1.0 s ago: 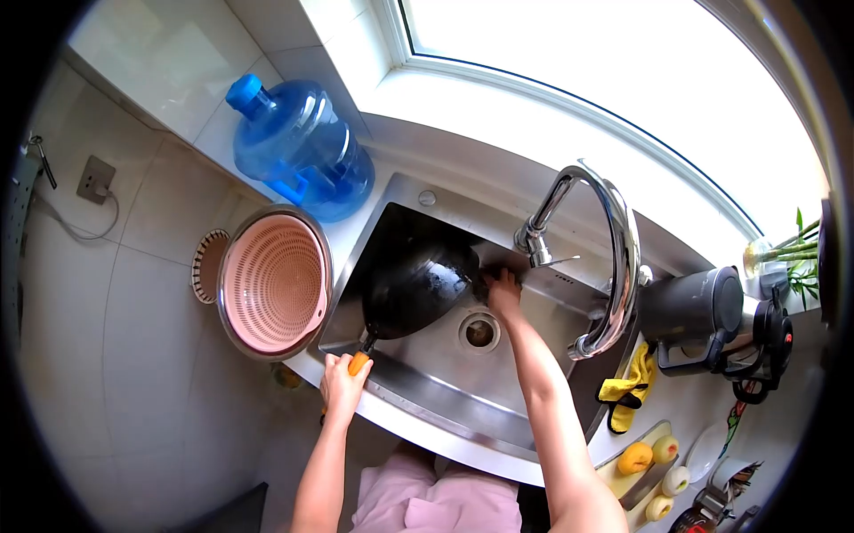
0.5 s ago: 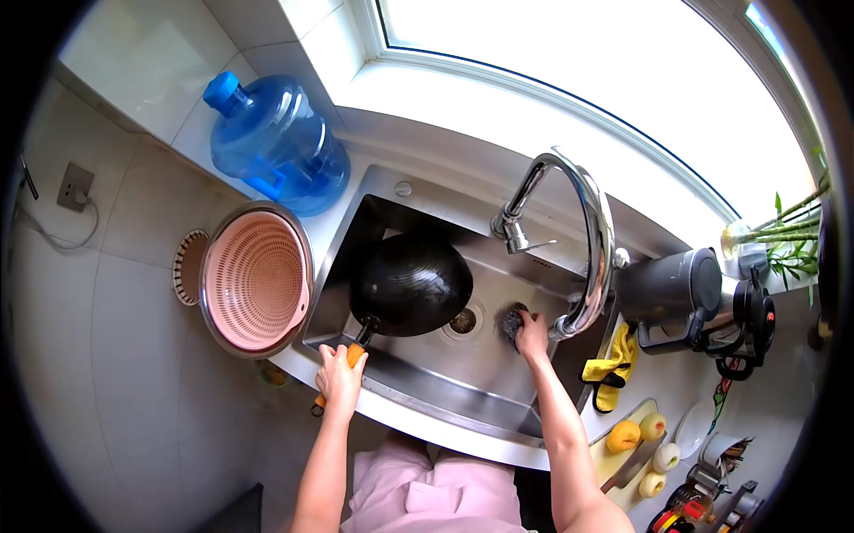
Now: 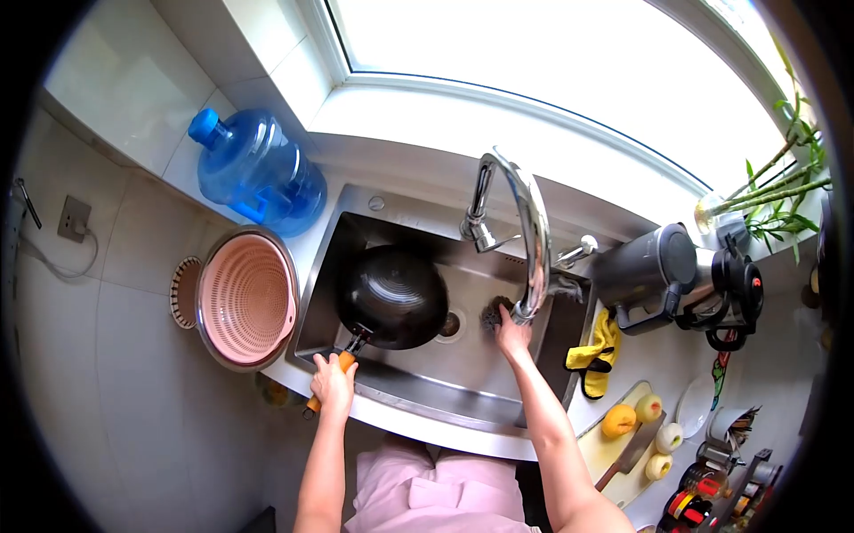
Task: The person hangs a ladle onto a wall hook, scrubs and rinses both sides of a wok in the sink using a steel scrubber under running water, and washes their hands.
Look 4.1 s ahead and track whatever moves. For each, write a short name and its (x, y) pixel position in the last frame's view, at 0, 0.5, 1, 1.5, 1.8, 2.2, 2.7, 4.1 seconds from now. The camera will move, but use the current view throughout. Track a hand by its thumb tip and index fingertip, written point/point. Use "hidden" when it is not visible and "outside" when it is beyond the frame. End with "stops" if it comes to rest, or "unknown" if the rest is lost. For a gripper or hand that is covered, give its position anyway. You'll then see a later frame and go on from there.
steel wool scrubber: (496, 314) (521, 313) stops
left hand: (354, 363)/(335, 359) (424, 351)/(414, 346) (507, 290)/(511, 292) (472, 277)/(489, 281) (496, 295)/(504, 294) (455, 355)/(451, 352) (464, 366)/(459, 363) (479, 406)/(473, 389)
right hand: (501, 323)/(503, 302) (511, 244)/(510, 237) (498, 287)/(481, 297) (461, 286)/(461, 279) (499, 287)/(498, 272) (501, 267)/(502, 249) (474, 355)/(486, 356) (501, 396)/(512, 375)

